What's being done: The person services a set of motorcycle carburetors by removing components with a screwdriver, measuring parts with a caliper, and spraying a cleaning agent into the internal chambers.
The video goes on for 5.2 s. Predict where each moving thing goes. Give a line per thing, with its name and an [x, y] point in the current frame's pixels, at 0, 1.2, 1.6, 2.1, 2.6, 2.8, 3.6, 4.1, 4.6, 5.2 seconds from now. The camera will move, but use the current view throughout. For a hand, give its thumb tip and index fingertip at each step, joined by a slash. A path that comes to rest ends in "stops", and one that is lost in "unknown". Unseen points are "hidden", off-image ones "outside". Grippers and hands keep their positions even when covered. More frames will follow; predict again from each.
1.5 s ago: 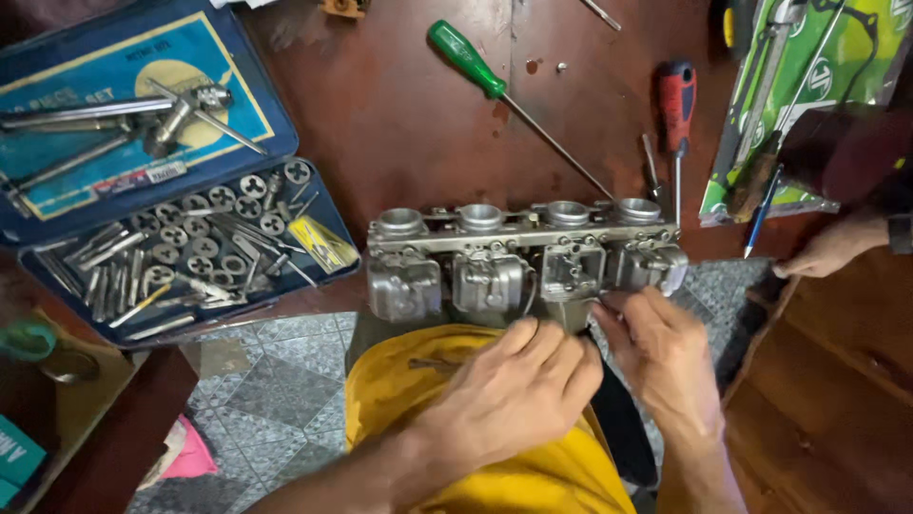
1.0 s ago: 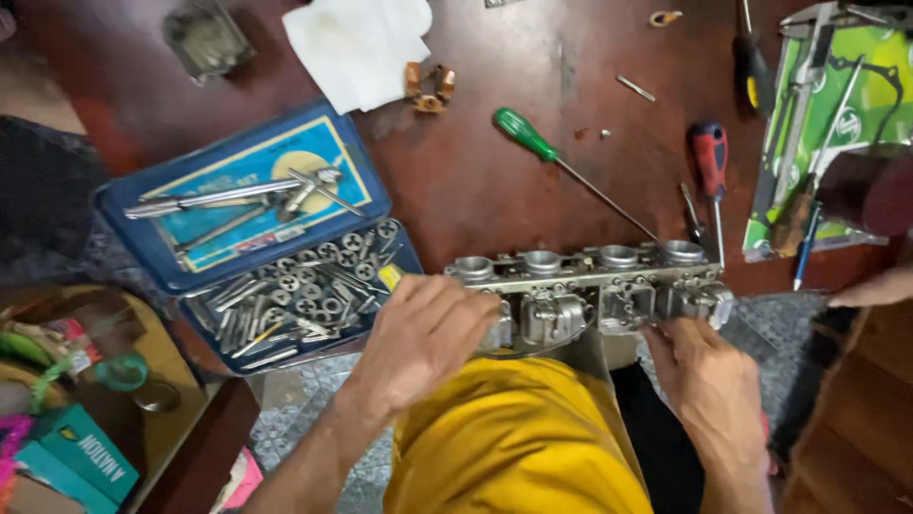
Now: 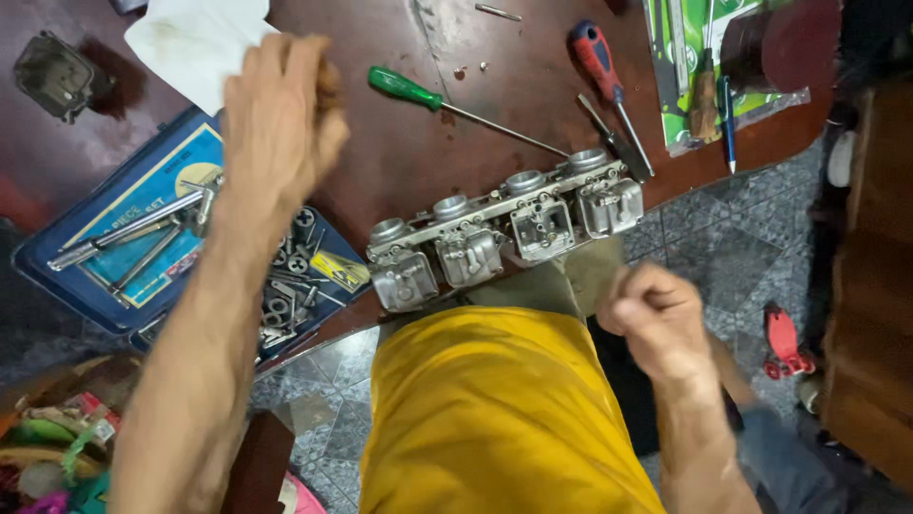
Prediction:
brass carburetor float: [328, 86] [555, 238] [548, 234] [557, 235] [556, 237] [549, 235] [541, 227] [546, 233] stops
gray metal float bowl: [60, 77] [60, 77] [60, 77] [60, 77] [60, 77] [60, 77] [60, 77] [65, 80] [285, 227] [523, 149]
left hand: [323, 108]/[328, 59] [534, 280]/[508, 228] [523, 276]/[503, 232] [548, 260]/[545, 219] [546, 256]/[546, 219] [543, 258]/[543, 219] [503, 215]/[473, 201] [110, 111]/[9, 54] [351, 248]/[243, 178] [533, 157]/[516, 132]
right hand: [606, 306]/[619, 310] [575, 266]/[575, 218] [564, 256]/[560, 212] [591, 245]/[576, 222] [581, 255]/[562, 219] [575, 257]/[552, 221] [572, 242]/[556, 206] [612, 294]/[617, 246] [565, 291]/[555, 266] [620, 167]/[646, 90]

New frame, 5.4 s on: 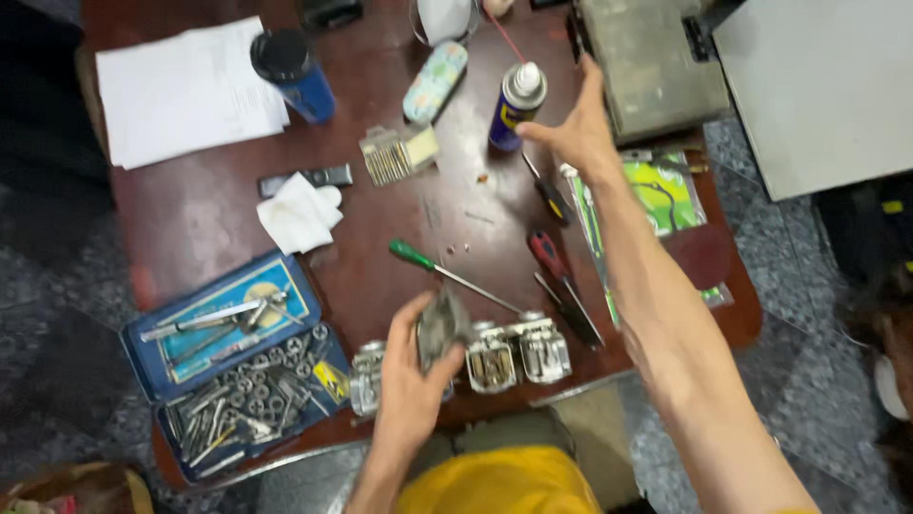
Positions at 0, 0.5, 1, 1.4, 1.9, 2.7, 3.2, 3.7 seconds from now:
gray metal float bowl: [442, 330] [469, 377] [507, 405] [514, 422] [517, 414] [518, 415] [520, 411] [513, 405]
blue WD-40 spray can: [515, 109] [736, 209] [656, 493] [612, 487] [615, 480] [600, 476] [604, 440] [620, 432]
left hand: [457, 345]/[431, 298] [467, 394]/[454, 329] [494, 404]/[492, 356] [492, 425]/[496, 369] [496, 420]/[496, 364] [501, 417]/[496, 364] [494, 419]/[498, 362] [487, 418]/[490, 360]
right hand: [515, 135]/[578, 60] [669, 246]/[726, 168] outside/[638, 466] outside/[586, 475] outside/[591, 469] outside/[575, 461] [585, 486]/[583, 418] [601, 471]/[600, 407]

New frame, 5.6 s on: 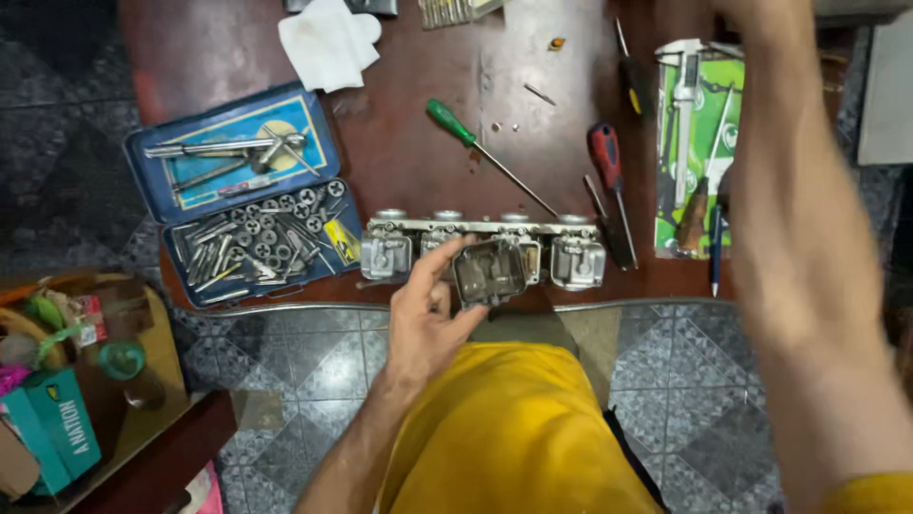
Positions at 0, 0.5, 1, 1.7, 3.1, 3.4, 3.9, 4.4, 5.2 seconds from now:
gray metal float bowl: [489, 271] [571, 294] [595, 269] [544, 295] [515, 266] [515, 266] [514, 266] [514, 264] [510, 259]
left hand: [482, 306]/[460, 240] [566, 334]/[547, 256] [435, 268]/[427, 239] [534, 344]/[530, 261] [495, 292]/[502, 248] [494, 290]/[500, 249] [493, 283]/[492, 244] [494, 280]/[488, 244] [495, 293]/[493, 246]

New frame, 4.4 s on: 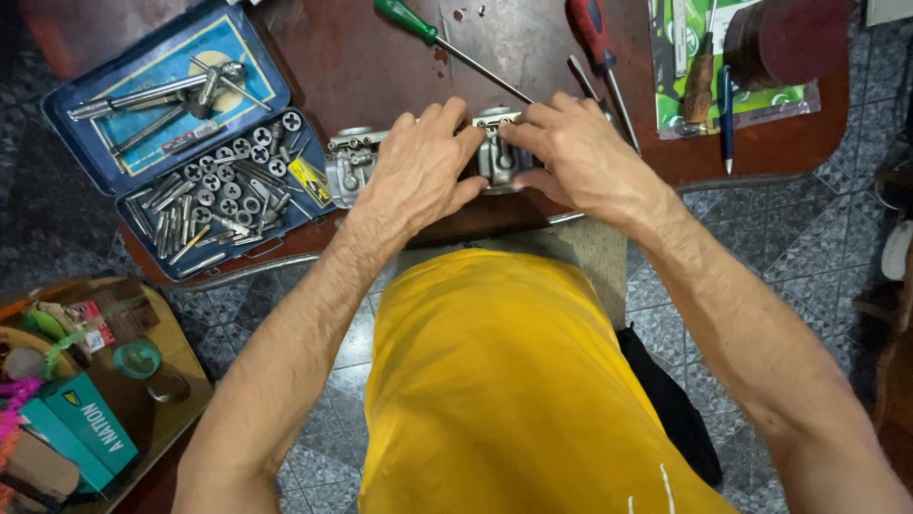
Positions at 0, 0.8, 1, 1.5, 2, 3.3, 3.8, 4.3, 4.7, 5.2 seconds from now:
left hand: [480, 182]/[466, 140] [484, 198]/[471, 141] [476, 169]/[453, 138] [504, 166]/[494, 140] [484, 155]/[489, 134] [431, 138]/[435, 105] [437, 88]/[454, 67] [481, 104]/[486, 102] [473, 115]/[486, 100] [444, 68]/[443, 70]
right hand: [517, 186]/[502, 131] [517, 186]/[514, 147] [521, 183]/[511, 143] [536, 196]/[519, 145] [522, 149]/[508, 129] [512, 161]/[505, 145] [509, 157]/[506, 143] [505, 156]/[506, 144] [506, 171]/[511, 147] [520, 182]/[525, 155]

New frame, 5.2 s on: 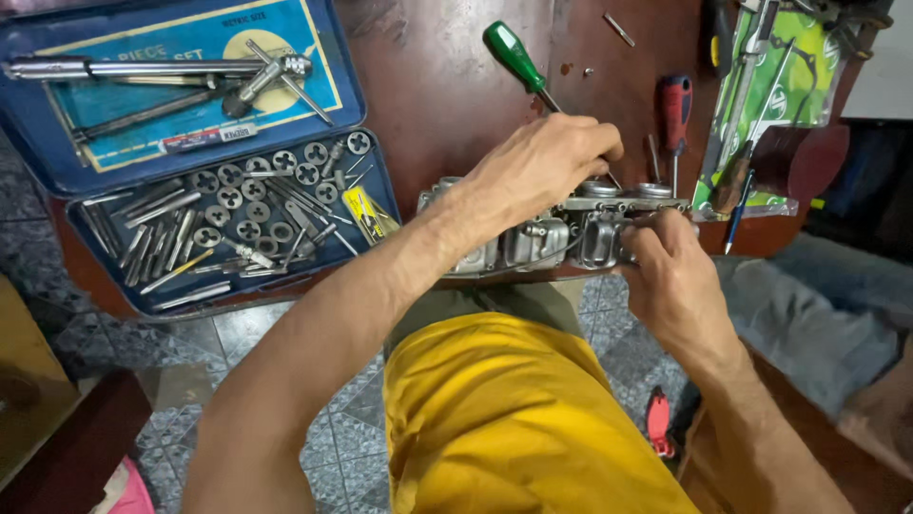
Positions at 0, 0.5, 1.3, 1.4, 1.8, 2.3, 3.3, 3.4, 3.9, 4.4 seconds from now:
gray metal float bowl: [599, 240] [601, 241] hidden hidden hidden hidden [622, 246] [619, 247] [620, 248] hidden
small metal screw: hidden hidden [888, 233] outside outside outside hidden hidden hidden hidden
left hand: [618, 164]/[610, 161] [666, 181]/[681, 173] [880, 239]/[892, 214] [910, 244]/outside outside outside [641, 225]/[632, 221] [625, 223]/[615, 221] [615, 216]/[614, 212] [664, 277]/[673, 246]
right hand: [617, 263]/[632, 241] [612, 259]/[614, 241] [565, 209]/[567, 197] [590, 251]/[603, 234] [592, 268]/[614, 234] [573, 225]/[570, 205] [632, 268]/[631, 241] [630, 267]/[630, 241] [631, 269]/[631, 244] [664, 284]/[666, 265]

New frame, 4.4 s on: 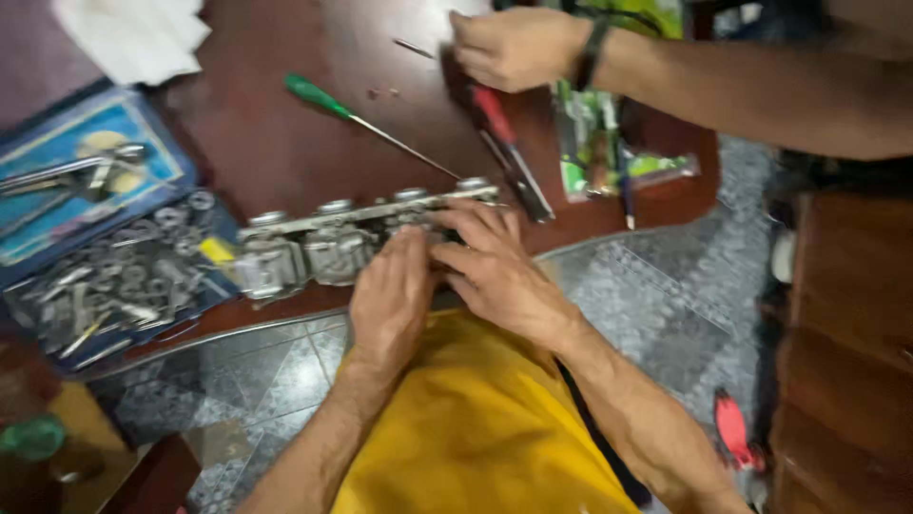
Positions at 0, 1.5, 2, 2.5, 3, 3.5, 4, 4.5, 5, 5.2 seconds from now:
red and navy screwdriver: [491, 111] [447, 186] [431, 205] [410, 203] [385, 221] [402, 230] [398, 226] [411, 219] [405, 209] [405, 226]
left hand: [439, 266]/[427, 234] [415, 251]/[413, 226] [418, 249]/[418, 225] [423, 246]/[417, 227] [420, 255]/[417, 230] stops
right hand: [459, 273]/[438, 254] [377, 223]/[404, 192] [374, 231]/[365, 218] [382, 234]/[348, 192] [344, 242]/[362, 219] [367, 276]/[370, 217] [372, 260]/[346, 200] [378, 252]/[362, 192] [373, 244]/[346, 171] [376, 254]/[352, 211]

